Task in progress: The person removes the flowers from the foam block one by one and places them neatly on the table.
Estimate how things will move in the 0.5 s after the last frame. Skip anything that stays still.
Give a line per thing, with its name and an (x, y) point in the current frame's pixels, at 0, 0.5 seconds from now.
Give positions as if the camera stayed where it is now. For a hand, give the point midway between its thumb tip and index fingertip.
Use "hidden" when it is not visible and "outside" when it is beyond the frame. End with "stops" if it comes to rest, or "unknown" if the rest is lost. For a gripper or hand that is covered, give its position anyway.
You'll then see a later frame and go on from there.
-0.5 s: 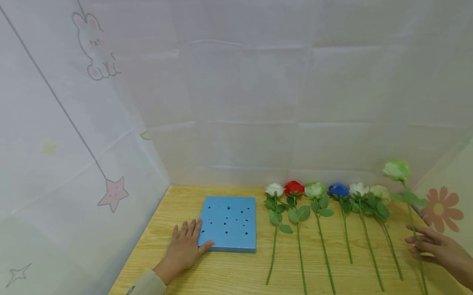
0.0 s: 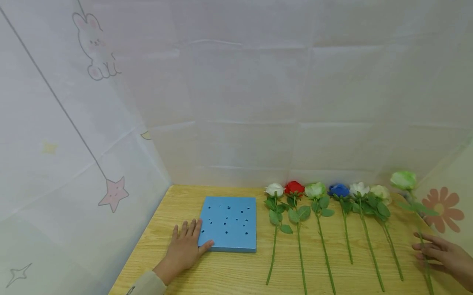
light green artificial rose: (417, 216) (415, 226)

